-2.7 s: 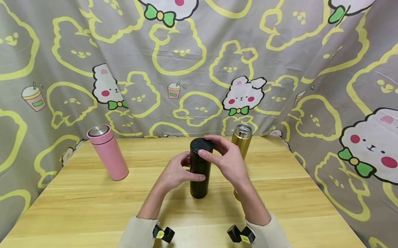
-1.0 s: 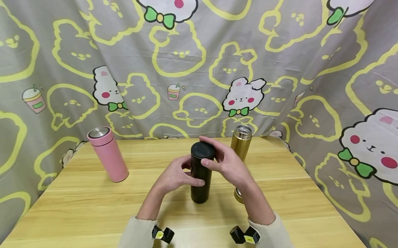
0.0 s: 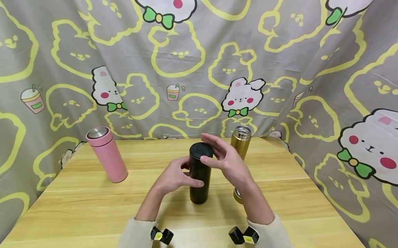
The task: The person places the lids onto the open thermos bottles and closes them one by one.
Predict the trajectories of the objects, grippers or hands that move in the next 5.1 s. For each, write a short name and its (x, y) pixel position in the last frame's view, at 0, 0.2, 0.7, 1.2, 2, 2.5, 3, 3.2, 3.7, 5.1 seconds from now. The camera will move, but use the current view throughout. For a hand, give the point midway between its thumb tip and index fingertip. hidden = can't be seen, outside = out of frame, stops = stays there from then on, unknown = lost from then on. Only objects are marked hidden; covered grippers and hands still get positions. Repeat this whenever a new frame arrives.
black thermos bottle: (200, 182) (200, 182) (199, 181) (200, 179) (201, 183) (201, 180) (182, 166) (169, 160) (150, 159) (140, 154)
black thermos lid: (201, 152) (201, 152) (200, 152) (199, 151) (202, 153) (202, 152) (181, 140) (165, 135) (145, 133) (132, 128)
left hand: (203, 176) (203, 176) (203, 175) (204, 172) (205, 176) (205, 173) (185, 158) (171, 152) (151, 150) (136, 150)

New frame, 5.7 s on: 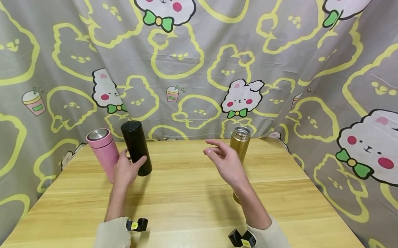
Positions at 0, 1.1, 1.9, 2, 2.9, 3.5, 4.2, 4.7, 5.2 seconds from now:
gold thermos lid with steel top: (236, 198) (236, 198) (236, 198) (236, 198) (237, 194) (227, 182) (214, 169) (218, 163) (231, 158)
left hand: (133, 153) (160, 161) (166, 156) (166, 156) (167, 153) (164, 153) (166, 154) (174, 155) (189, 160)
right hand: (207, 146) (214, 159) (226, 178) (229, 180) (237, 196) (230, 183) (218, 168) (222, 163) (231, 159)

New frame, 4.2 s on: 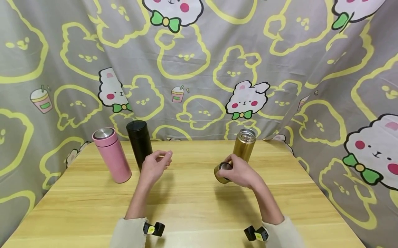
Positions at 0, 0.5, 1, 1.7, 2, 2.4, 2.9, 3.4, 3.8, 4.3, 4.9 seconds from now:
gold thermos bottle: (243, 152) (243, 152) (243, 152) (243, 152) (243, 152) (243, 153) (242, 154) (220, 159) (204, 164) (201, 172) (199, 171)
gold thermos lid with steel top: (224, 172) (228, 167) (239, 164) (250, 164) (251, 164) (257, 165) (256, 165) (250, 166) (248, 166) (247, 167) (242, 166)
left hand: (171, 154) (179, 155) (194, 161) (231, 144) (241, 142) (247, 146) (245, 147) (225, 153) (208, 159) (203, 165) (202, 167)
right hand: (222, 170) (226, 164) (236, 160) (246, 162) (248, 161) (253, 162) (254, 163) (247, 163) (246, 164) (245, 164) (240, 163)

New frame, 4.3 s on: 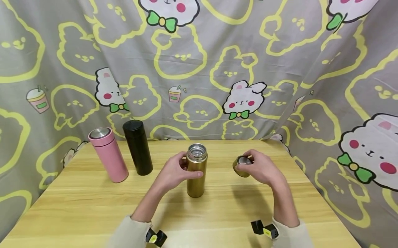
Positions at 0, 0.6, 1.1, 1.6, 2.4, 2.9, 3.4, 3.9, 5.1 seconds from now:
gold thermos lid with steel top: (243, 166) (238, 166) (231, 160) (226, 149) (205, 149) (204, 151) (201, 154) stops
right hand: (241, 164) (236, 163) (230, 156) (225, 145) (203, 145) (200, 148) (197, 150) (198, 151) (202, 150)

